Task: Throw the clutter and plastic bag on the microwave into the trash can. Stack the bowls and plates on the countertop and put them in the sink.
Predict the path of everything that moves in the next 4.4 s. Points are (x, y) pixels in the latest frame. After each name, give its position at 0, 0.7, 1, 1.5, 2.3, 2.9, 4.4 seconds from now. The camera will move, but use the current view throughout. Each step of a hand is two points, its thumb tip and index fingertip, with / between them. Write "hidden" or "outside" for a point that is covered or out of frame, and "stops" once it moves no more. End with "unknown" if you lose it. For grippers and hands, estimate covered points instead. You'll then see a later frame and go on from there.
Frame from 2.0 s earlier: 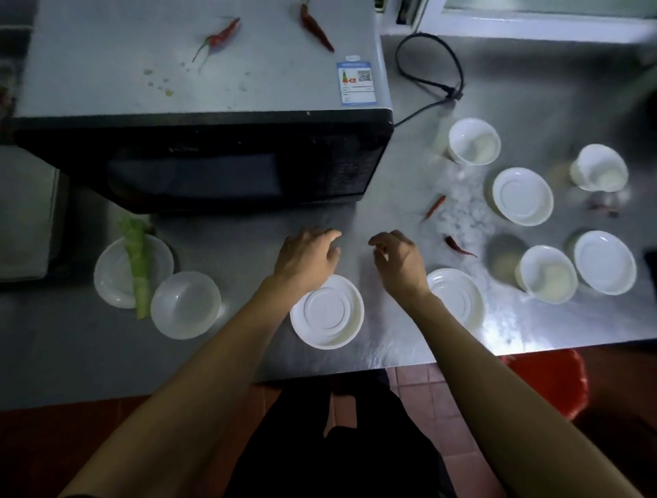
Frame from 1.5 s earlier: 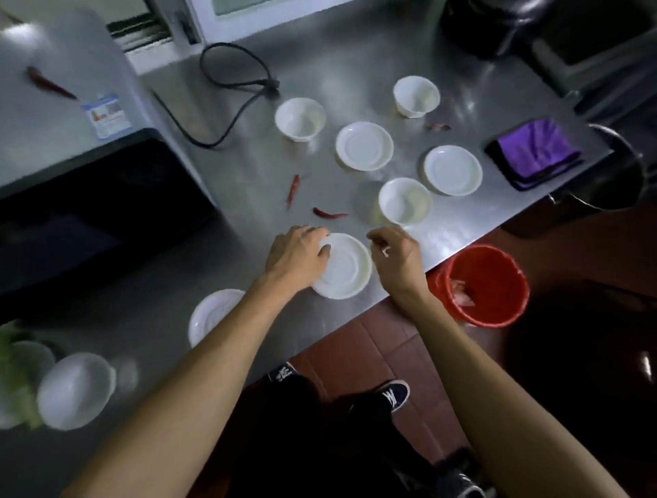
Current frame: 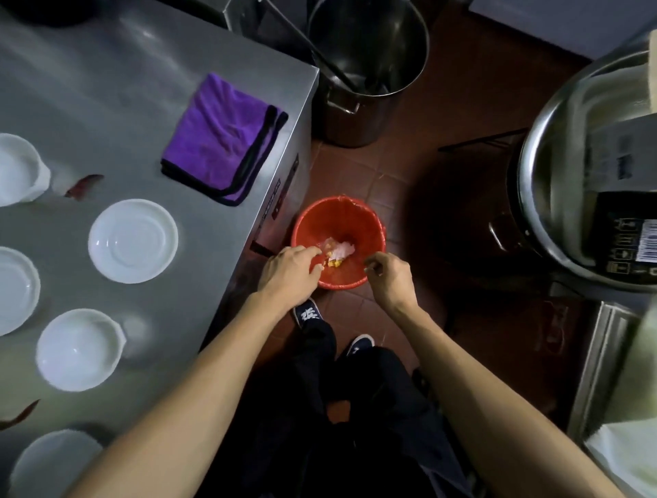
small food scrap: (371, 267) (361, 261) (348, 264) (327, 269) (327, 269) hidden hidden
left hand: (321, 262)/(319, 248) (341, 246)/(340, 237) (353, 242)/(350, 234) (352, 226)/(344, 212) (163, 313)/(140, 287) outside outside
right hand: (376, 271)/(365, 263) (371, 249)/(363, 243) (382, 247)/(375, 240) (385, 219)/(377, 205) (219, 249)/(191, 215) outside outside

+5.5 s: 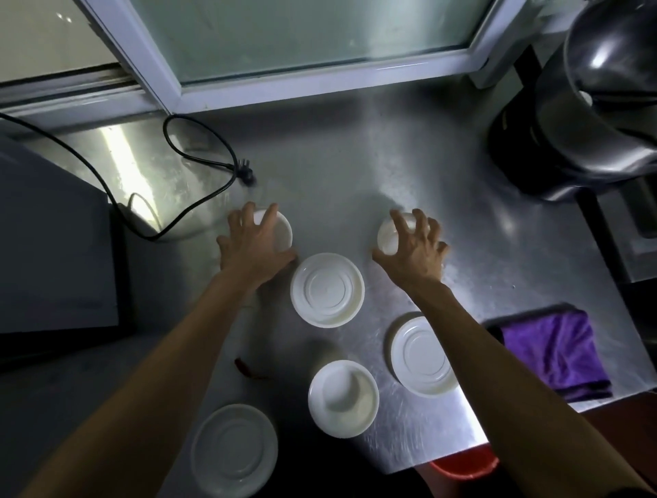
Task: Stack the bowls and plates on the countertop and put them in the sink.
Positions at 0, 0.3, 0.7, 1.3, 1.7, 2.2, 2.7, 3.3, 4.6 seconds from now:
small white bowl: (269, 232) (278, 244) (268, 291) (88, 431) outside outside outside outside outside
small white bowl: (398, 235) (390, 240) (364, 273) (187, 378) outside outside outside outside outside
left hand: (294, 250)/(273, 206) (306, 265)/(285, 219) (302, 313)/(275, 263) (139, 444)/(72, 403) outside outside outside outside outside
right hand: (370, 250)/(395, 213) (362, 259)/(380, 217) (340, 299)/(347, 248) (169, 420)/(147, 357) outside outside outside outside outside

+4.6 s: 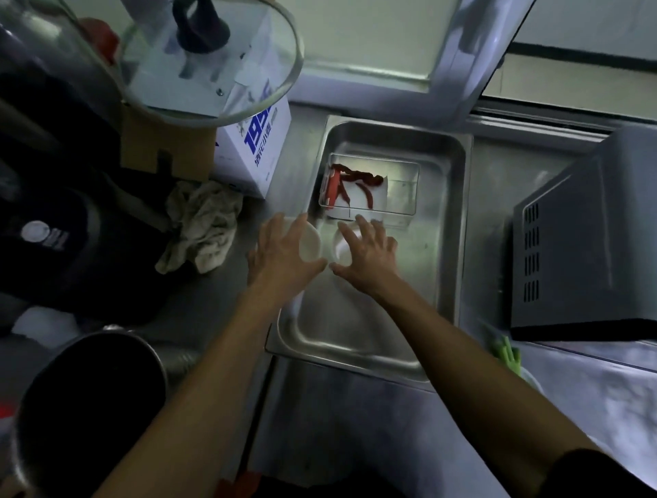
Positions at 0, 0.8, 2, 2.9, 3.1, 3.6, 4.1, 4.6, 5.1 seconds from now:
small white bowl: (299, 242) (311, 235) (356, 249) (345, 243) stops
small white bowl: (583, 474) (583, 474) (583, 474) (583, 474) (583, 474) (583, 474) (583, 474) (583, 474) (608, 478)
left hand: (326, 260)/(302, 211) (340, 253)/(317, 206) (382, 269)/(374, 219) (397, 285)/(393, 237) (422, 304)/(423, 253) (523, 430)/(540, 372) outside outside outside/(656, 480)
right hand: (331, 266)/(343, 223) (353, 259)/(363, 221) (408, 265)/(417, 235) (422, 293)/(437, 263) (450, 323)/(468, 295) (566, 464)/(600, 439) outside outside outside

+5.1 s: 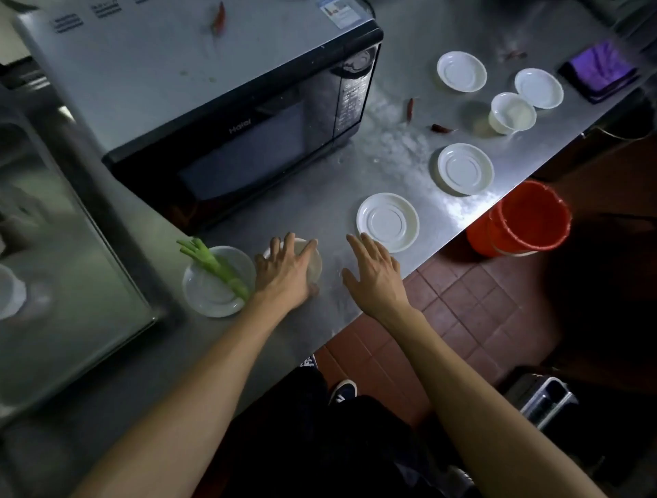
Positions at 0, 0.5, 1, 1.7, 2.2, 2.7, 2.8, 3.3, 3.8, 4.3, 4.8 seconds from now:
small white bowl: (295, 263) (402, 210) (528, 175) (503, 120) (485, 99) (474, 115) (472, 119) (444, 151) (385, 278) (309, 426) (171, 467)
small white bowl: (512, 113) (512, 113) (512, 113) (512, 113) (512, 113) (503, 111) (503, 111) (475, 121) (423, 220) (339, 330) (194, 360)
left hand: (318, 288)/(313, 237) (425, 239)/(421, 185) (544, 213)/(552, 161) (526, 143)/(521, 94) (511, 117)/(498, 74) (502, 123)/(480, 89) (501, 124)/(477, 93) (477, 149)/(443, 124) (424, 269)/(377, 249) (354, 388)/(285, 406) (221, 421)/(125, 454)
right hand: (344, 268)/(354, 234) (457, 239)/(472, 208) (589, 209)/(604, 180) (546, 144)/(559, 113) (512, 124)/(516, 90) (500, 129)/(491, 97) (500, 127)/(490, 97) (478, 143)/(457, 107) (433, 250)/(399, 209) (354, 364)/(300, 330) (217, 395)/(149, 363)

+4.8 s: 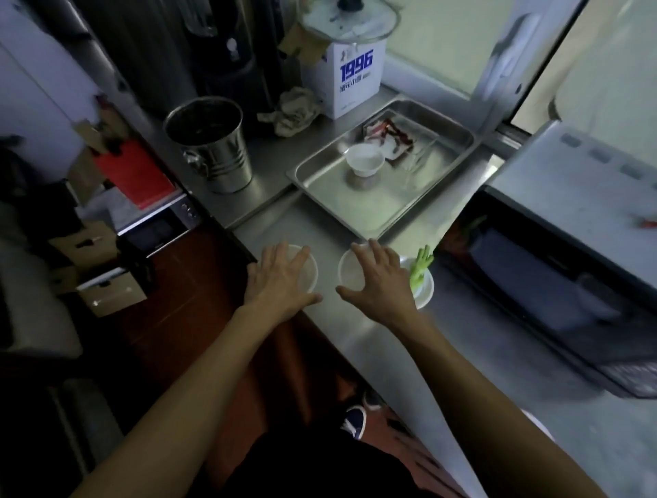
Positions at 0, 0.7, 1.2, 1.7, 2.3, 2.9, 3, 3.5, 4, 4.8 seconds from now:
small white bowl: (294, 270) (339, 166) (365, 146) (370, 151) (365, 159) hidden hidden hidden hidden (360, 159)
small white bowl: (361, 269) (385, 183) (393, 167) (397, 163) (394, 166) (364, 151) (362, 150) (360, 157) stops
left hand: (322, 294)/(306, 243) (351, 186)/(354, 146) (372, 166)/(383, 130) (377, 169)/(390, 139) (370, 181)/(385, 143) (344, 162)/(350, 127) (340, 162)/(345, 127) (337, 162)/(341, 131) (338, 157)/(341, 130) (367, 195)/(378, 172)
right hand: (339, 289)/(356, 243) (363, 188)/(390, 163) (370, 167)/(400, 149) (374, 161)/(404, 148) (373, 164)/(403, 151) (348, 155)/(371, 136) (345, 154)/(367, 135) (342, 159)/(362, 142) (348, 158)/(366, 148) (382, 206)/(401, 201)

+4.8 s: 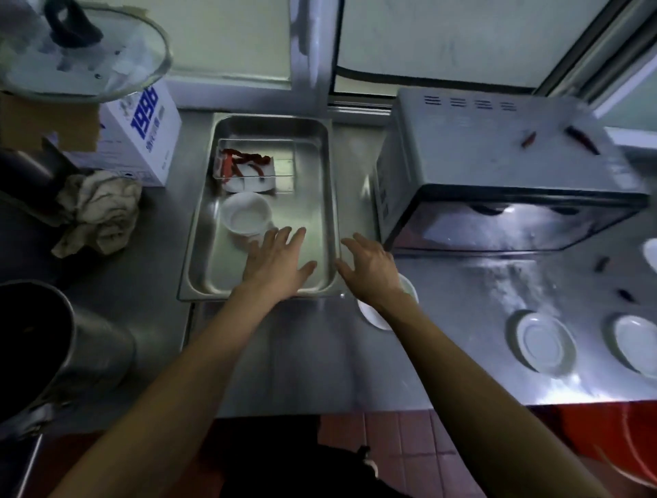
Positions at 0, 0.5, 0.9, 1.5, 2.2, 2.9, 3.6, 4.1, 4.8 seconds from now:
small white plate: (545, 343) (545, 343) (545, 343) (545, 343) (549, 345) (592, 330) (583, 330) (525, 332) (343, 370)
small white plate: (639, 344) (639, 344) (639, 344) (639, 344) (639, 344) (638, 344) (631, 343) (586, 335) (437, 353)
left hand: (314, 261)/(300, 227) (455, 362)/(449, 317) (583, 433)/(580, 372) (592, 404)/(597, 355) (564, 382)/(576, 332) (619, 365)/(621, 314) (620, 367)/(607, 311) (566, 367)/(549, 304) (390, 407)/(361, 337)
right hand: (338, 260)/(345, 239) (493, 375)/(501, 345) (609, 458)/(621, 425) (629, 426)/(632, 404) (617, 371)/(621, 352) (618, 354)/(636, 321) (617, 361)/(627, 317) (572, 363)/(579, 307) (420, 397)/(422, 322)

